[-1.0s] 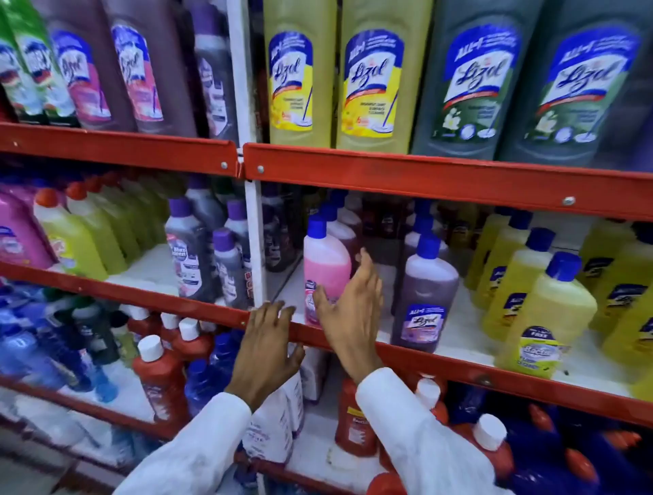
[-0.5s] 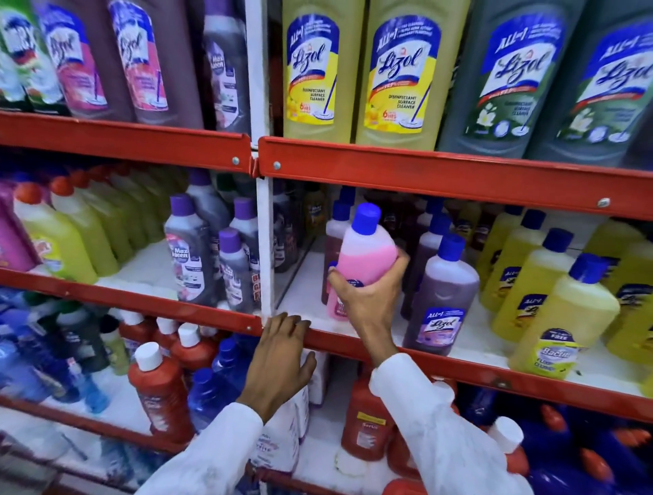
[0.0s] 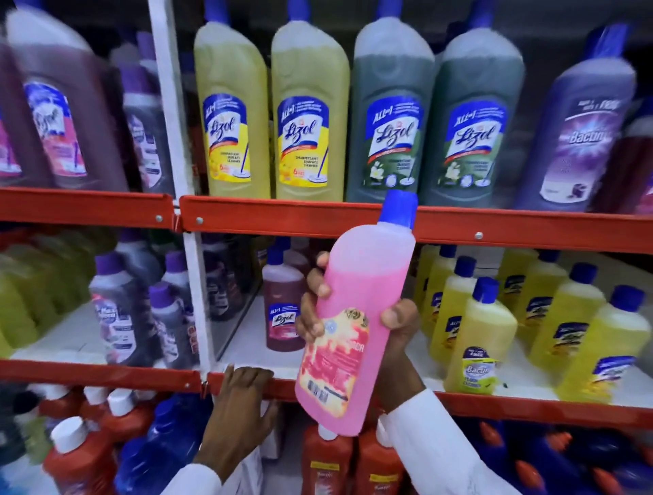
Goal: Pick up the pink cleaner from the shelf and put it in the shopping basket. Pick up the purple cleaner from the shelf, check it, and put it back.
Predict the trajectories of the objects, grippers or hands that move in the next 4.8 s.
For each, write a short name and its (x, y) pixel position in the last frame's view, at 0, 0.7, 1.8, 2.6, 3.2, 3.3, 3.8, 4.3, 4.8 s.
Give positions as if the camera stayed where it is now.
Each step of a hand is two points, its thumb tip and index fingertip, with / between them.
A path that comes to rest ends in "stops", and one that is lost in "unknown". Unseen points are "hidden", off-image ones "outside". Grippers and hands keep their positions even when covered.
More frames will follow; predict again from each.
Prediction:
pink cleaner bottle: (353, 314) (388, 357) outside outside stops
purple Lizol cleaner bottle: (374, 333) (374, 333) (374, 333) (374, 333) (415, 327) (430, 340) (436, 322) (382, 327) (375, 330)
left hand: (277, 405)/(275, 384) (344, 451)/(332, 373) outside (344, 417)/(334, 378) (334, 417)/(335, 386) (333, 418)/(335, 387) (335, 417)/(336, 384) (334, 413)/(338, 381) (341, 414)/(336, 377)
right hand: (361, 309)/(306, 265) (353, 372)/(395, 312) outside (379, 373)/(414, 341) (417, 344)/(402, 304) (457, 349)/(400, 300) (424, 326)/(445, 294) (354, 324)/(403, 307) (354, 339)/(401, 309)

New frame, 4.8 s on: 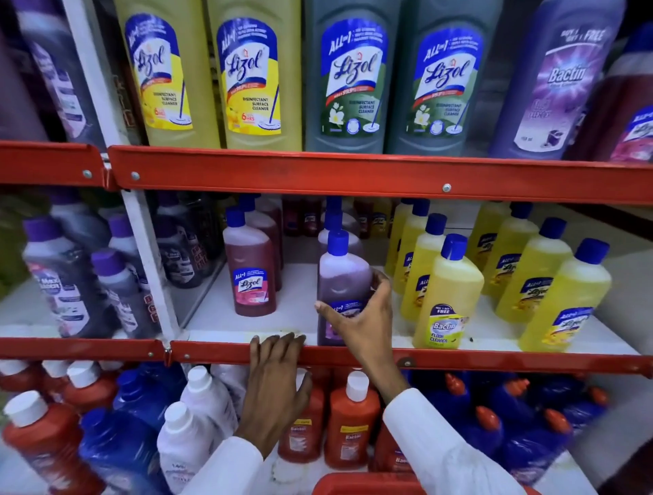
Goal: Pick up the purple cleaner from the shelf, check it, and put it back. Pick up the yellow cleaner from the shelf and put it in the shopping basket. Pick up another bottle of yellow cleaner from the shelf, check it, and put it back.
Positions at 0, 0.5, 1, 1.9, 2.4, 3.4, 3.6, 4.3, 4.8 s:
yellow Bactin cleaner bottle: (448, 297) (452, 293) (540, 299) (535, 285) (552, 412) outside outside outside hidden
yellow Lizol cleaner bottle: (567, 300) (567, 300) (567, 300) (567, 300) (567, 300) (567, 300) (567, 300) (566, 297) outside
left hand: (309, 374)/(305, 340) (399, 376)/(398, 343) (401, 380)/(403, 346) (407, 383)/(404, 340) (539, 469)/(514, 428) outside outside/(485, 473) (492, 377)/(491, 348) (485, 383)/(495, 351)
right hand: (319, 301)/(370, 270) (420, 308)/(482, 288) (535, 305)/(492, 255) (476, 271)/(540, 258) (520, 419)/(536, 375) outside outside/(493, 486) (535, 309)/(597, 287) outside/(622, 263)

